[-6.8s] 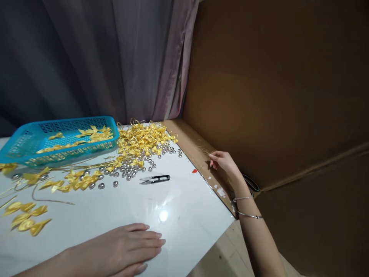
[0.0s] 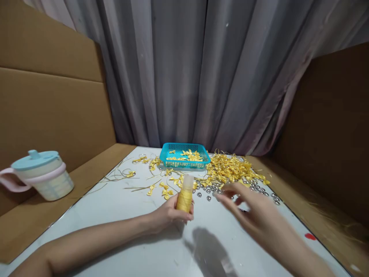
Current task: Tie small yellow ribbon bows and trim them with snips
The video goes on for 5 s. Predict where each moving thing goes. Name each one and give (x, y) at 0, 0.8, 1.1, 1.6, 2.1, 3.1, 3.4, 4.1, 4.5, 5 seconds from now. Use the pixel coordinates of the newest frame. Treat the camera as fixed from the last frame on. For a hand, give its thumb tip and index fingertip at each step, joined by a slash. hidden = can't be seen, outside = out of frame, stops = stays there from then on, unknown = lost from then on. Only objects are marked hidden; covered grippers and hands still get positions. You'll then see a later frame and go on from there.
yellow thread spool: (186, 195) (194, 202) (195, 200) (191, 194) (193, 196) (201, 200) (201, 201) (197, 200) (196, 198) (193, 201)
left hand: (193, 219)/(191, 204) (199, 219)/(196, 201) (198, 215)/(193, 200) (188, 198)/(191, 197) (186, 192)/(191, 197) (190, 196)/(192, 215) (188, 191)/(185, 218) (184, 186)/(195, 211) (184, 193)/(190, 205) (183, 193)/(189, 205)

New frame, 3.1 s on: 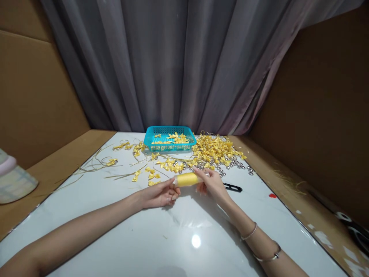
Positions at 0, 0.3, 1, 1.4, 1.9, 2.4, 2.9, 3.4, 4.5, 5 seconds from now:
yellow thread spool: (188, 179) (187, 181) (184, 180) (182, 179) (180, 182) (180, 184) (178, 184) (179, 185) (172, 171) (174, 174)
left hand: (177, 177)/(179, 194) (175, 173)/(173, 198) (171, 169)/(182, 190) (171, 175)/(177, 186) (170, 176)/(176, 186) (170, 177)/(177, 190) (169, 177)/(170, 195) (171, 177)/(170, 194) (178, 187)/(174, 184) (180, 190)/(175, 185)
right hand: (193, 168)/(200, 179) (193, 169)/(200, 190) (191, 182)/(188, 176) (190, 181)/(188, 171) (189, 184)/(185, 185) (192, 177)/(195, 180) (184, 189)/(182, 186) (190, 181)/(192, 184) (175, 170)/(178, 168) (180, 161)/(183, 163)

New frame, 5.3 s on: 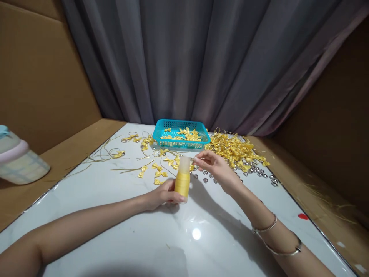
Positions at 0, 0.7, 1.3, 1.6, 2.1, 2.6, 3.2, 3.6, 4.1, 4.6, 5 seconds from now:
yellow thread spool: (183, 178) (184, 177) (183, 177) (186, 184) (188, 189) (187, 187) (184, 184) (187, 186) (184, 184) (182, 185) (181, 185)
left hand: (186, 199)/(183, 193) (189, 196)/(185, 191) (187, 194)/(180, 191) (186, 200)/(179, 197) (186, 205)/(175, 200) (185, 204)/(186, 185) (177, 197)/(183, 196) (179, 187)/(186, 196) (181, 176)/(186, 196) (180, 178)/(181, 199) (180, 178)/(181, 198)
right hand: (193, 159)/(198, 161) (198, 163)/(205, 163) (201, 166)/(204, 162) (201, 180)/(204, 184) (206, 171)/(205, 169) (210, 171)/(204, 168) (198, 179)/(189, 168) (194, 170)/(201, 175) (201, 159)/(201, 153) (189, 185)/(186, 182) (189, 182)/(190, 186)

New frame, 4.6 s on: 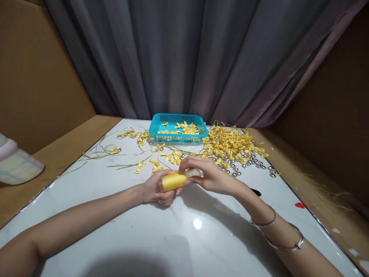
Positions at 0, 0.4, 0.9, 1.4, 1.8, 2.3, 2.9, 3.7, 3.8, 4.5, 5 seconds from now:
yellow thread spool: (179, 179) (177, 180) (177, 182) (178, 183) (180, 181) (180, 184) (180, 183) (185, 190) (186, 193) (187, 189) (186, 188)
left hand: (177, 172)/(178, 193) (177, 172)/(178, 192) (177, 174)/(176, 195) (178, 175)/(178, 196) (178, 174)/(185, 196) (180, 176)/(190, 203) (178, 176)/(190, 197) (176, 178)/(179, 191) (177, 180)/(180, 192) (178, 180)/(182, 197) (178, 179)/(179, 198)
right hand: (185, 179)/(182, 176) (186, 176)/(186, 180) (184, 179)/(184, 180) (185, 175)/(187, 180) (188, 174)/(189, 173) (183, 180)/(188, 183) (183, 175)/(186, 178) (183, 180)/(188, 180) (185, 185)/(189, 184) (193, 197)/(193, 182) (193, 191)/(195, 182)

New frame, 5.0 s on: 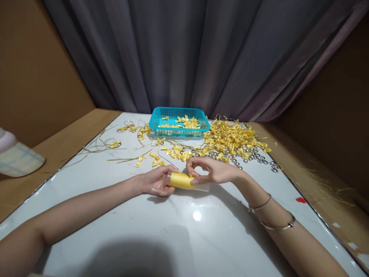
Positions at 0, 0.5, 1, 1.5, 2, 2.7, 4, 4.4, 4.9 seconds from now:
yellow thread spool: (186, 182) (183, 184) (182, 176) (182, 176) (178, 179) (180, 185) (182, 189) (185, 190) (186, 186)
left hand: (179, 173)/(179, 192) (176, 173)/(179, 187) (177, 170)/(182, 179) (176, 163)/(185, 179) (175, 170)/(182, 183) (182, 183)/(185, 190) (182, 186)/(187, 192) (185, 188)/(188, 195) (188, 200)/(190, 180)
right hand: (193, 185)/(195, 176) (194, 188)/(193, 185) (199, 190)/(191, 192) (201, 182)/(194, 182) (197, 186)/(191, 189) (200, 182)/(197, 189) (192, 185)/(195, 187) (188, 164)/(191, 171) (203, 188)/(213, 192)

